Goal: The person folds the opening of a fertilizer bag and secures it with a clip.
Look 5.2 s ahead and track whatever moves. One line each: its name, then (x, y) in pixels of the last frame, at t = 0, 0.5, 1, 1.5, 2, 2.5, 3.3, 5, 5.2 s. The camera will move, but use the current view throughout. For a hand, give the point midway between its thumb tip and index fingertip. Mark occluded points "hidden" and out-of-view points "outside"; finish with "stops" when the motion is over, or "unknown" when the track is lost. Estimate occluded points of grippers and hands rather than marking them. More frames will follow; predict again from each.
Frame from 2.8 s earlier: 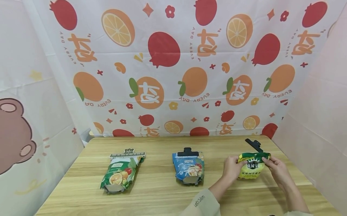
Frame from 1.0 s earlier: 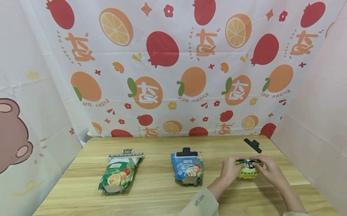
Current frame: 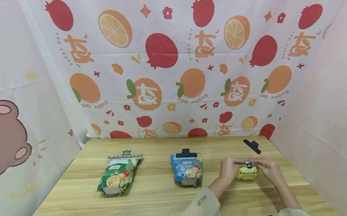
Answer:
black bag clip: (252, 146) (252, 146) (252, 146) (252, 146) (252, 146) (252, 146) (253, 146) (259, 158) (260, 158)
right hand: (244, 163) (246, 162) (245, 162) (240, 164) (240, 164) (252, 145) (249, 155) (255, 155) (254, 155)

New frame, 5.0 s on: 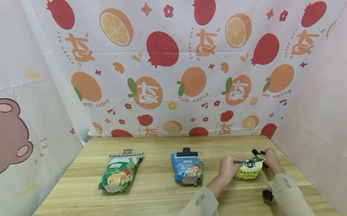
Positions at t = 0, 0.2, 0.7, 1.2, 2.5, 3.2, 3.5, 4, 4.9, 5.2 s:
black bag clip: (260, 157) (261, 158) (261, 151) (265, 142) (256, 147) (251, 154) (249, 156) (248, 158) (247, 161) (246, 160)
left hand: (236, 164) (236, 164) (236, 164) (236, 165) (232, 162) (232, 163) (232, 163) (231, 162) (229, 161) (229, 161)
right hand: (256, 155) (255, 154) (255, 149) (260, 140) (254, 148) (249, 152) (245, 155) (243, 156) (242, 159) (242, 159)

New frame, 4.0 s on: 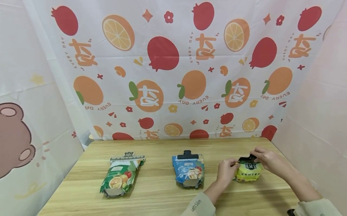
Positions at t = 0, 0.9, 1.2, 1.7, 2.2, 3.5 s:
right hand: (244, 158) (242, 160) (242, 161) (241, 160) (255, 149) unknown

